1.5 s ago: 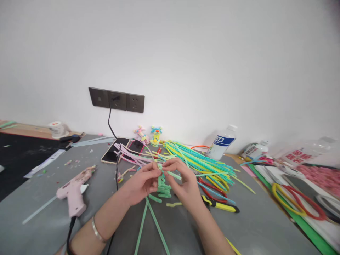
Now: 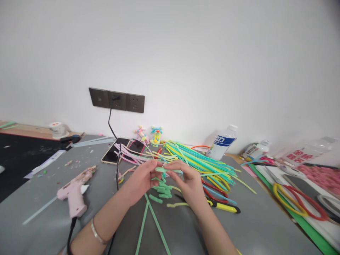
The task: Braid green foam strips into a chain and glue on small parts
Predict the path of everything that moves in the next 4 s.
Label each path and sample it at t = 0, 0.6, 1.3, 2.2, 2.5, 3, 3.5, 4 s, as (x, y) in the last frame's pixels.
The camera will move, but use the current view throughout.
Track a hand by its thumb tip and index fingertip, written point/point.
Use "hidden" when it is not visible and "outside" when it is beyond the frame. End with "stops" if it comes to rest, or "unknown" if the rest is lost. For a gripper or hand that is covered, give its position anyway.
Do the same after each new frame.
green braided foam chain: (161, 172) (164, 171) (166, 176) (165, 186) (165, 183) (163, 181) (162, 175) (162, 172)
left hand: (158, 161)/(160, 166) (164, 174)/(162, 172) (167, 180)/(166, 180) (168, 184)/(169, 191) (167, 181)/(165, 186) (166, 176)/(164, 178) (163, 170)/(160, 175) (163, 168)/(158, 169)
right hand: (167, 171)/(165, 171) (168, 171)/(169, 170) (169, 173)/(167, 175) (166, 176)/(168, 184) (166, 175)/(167, 173) (168, 172)/(167, 174) (166, 175)/(164, 178) (161, 176)/(162, 174)

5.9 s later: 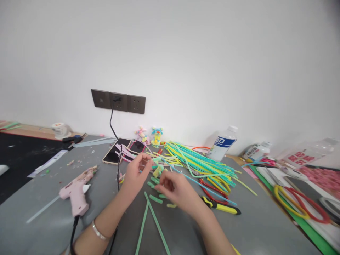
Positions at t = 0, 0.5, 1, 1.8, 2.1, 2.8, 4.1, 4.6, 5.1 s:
green braided foam chain: (156, 161) (159, 163) (155, 157) (165, 168) stops
long green foam strip: (159, 227) (165, 227) (172, 185) (184, 170) (183, 162) (182, 166) (185, 167) (187, 166) (189, 169)
left hand: (154, 162)/(152, 162) (156, 164)/(154, 165) (150, 158)/(149, 159) (159, 170)/(160, 169) (161, 171)/(160, 170) (161, 169)/(159, 167) (161, 169)/(162, 166) (160, 169)/(162, 167) (160, 171)/(162, 170)
right hand: (156, 186)/(163, 190) (162, 213)/(158, 215) (170, 177)/(174, 179) (185, 157)/(185, 160) (186, 158)/(185, 154) (176, 163)/(179, 163) (171, 166)/(171, 167) stops

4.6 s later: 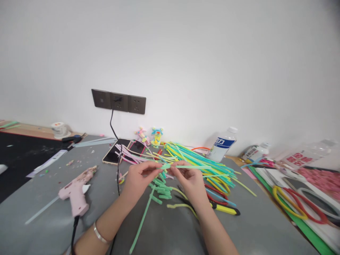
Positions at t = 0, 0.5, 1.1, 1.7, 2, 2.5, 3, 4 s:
green braided foam chain: (165, 167) (165, 169) (166, 171) (165, 174) (164, 174) (162, 173) (159, 172) (163, 174)
long green foam strip: (187, 167) (189, 169) (190, 179) (190, 169) (183, 173) (182, 186) (168, 189) (178, 169)
left hand: (160, 170)/(162, 167) (160, 171)/(162, 170) (161, 174)/(164, 173) (163, 175)/(164, 180) (166, 174)/(163, 179) (164, 168)/(159, 176) (160, 164)/(154, 171) (167, 172)/(161, 175)
right hand: (171, 166)/(170, 168) (171, 167)/(170, 168) (173, 169)/(172, 173) (173, 166)/(172, 168) (166, 173)/(164, 174) (167, 175)/(167, 180) (158, 177)/(158, 175) (165, 173)/(165, 173)

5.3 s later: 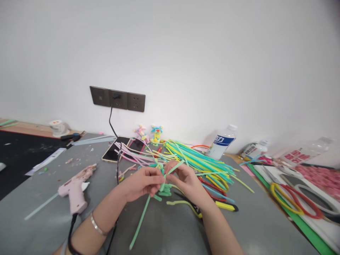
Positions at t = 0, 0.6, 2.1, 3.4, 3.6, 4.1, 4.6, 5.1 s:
green braided foam chain: (163, 183) (163, 183) (163, 168) stops
left hand: (167, 179)/(160, 184) (166, 177)/(161, 180) (165, 170)/(162, 167) (166, 172)/(162, 175) (166, 169)/(163, 173) (162, 165)/(159, 167) (163, 166)/(160, 165) (162, 169)/(161, 167)
right hand: (166, 174)/(166, 175) (168, 172)/(169, 175) (168, 168)/(165, 171) (169, 166)/(169, 172) (169, 167)/(170, 173) (168, 170)/(163, 172) (169, 168)/(166, 171) (170, 168)/(166, 170)

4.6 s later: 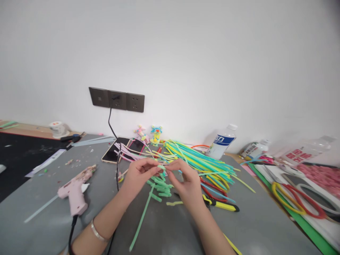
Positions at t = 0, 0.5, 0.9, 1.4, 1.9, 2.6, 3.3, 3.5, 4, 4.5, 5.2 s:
long green foam strip: (167, 168) (167, 169) (167, 168) (165, 169) (173, 168) (172, 169) (173, 170) (168, 170) (167, 170) (168, 168) (162, 176)
left hand: (162, 167)/(160, 166) (162, 170)/(160, 167) (161, 170)/(162, 165) (164, 169)/(160, 172) (165, 175)/(157, 177) (169, 178)/(162, 178) (163, 168)/(156, 173) (161, 164)/(155, 169) (161, 168)/(156, 174) (162, 167)/(158, 172) (159, 162)/(152, 170)
right hand: (168, 169)/(166, 172) (169, 169)/(165, 171) (168, 169)/(167, 169) (165, 169)/(165, 173) (168, 167)/(167, 171) (166, 168)/(166, 172) (169, 167)/(170, 171) (166, 170)/(166, 174) (168, 168)/(167, 172) (169, 166)/(170, 171) (164, 170)/(158, 171)

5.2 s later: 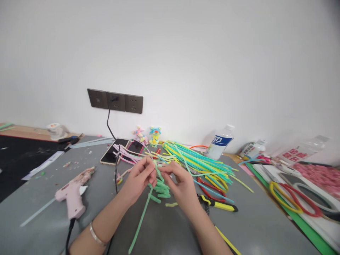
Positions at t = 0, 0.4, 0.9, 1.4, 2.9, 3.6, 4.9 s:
long green foam strip: (161, 177) (160, 173) (163, 172) (163, 172) (173, 168) (161, 177) (161, 176)
left hand: (158, 163)/(151, 171) (157, 164)/(153, 173) (161, 173)/(161, 166) (161, 168)/(158, 166) (164, 174)/(161, 177) (158, 164)/(156, 165) (160, 170)/(159, 173)
right hand: (163, 172)/(157, 172) (161, 173)/(160, 173) (163, 170)/(163, 174) (162, 172)/(166, 171) (170, 167)/(170, 171) (163, 173)/(162, 179) (162, 172)/(162, 174)

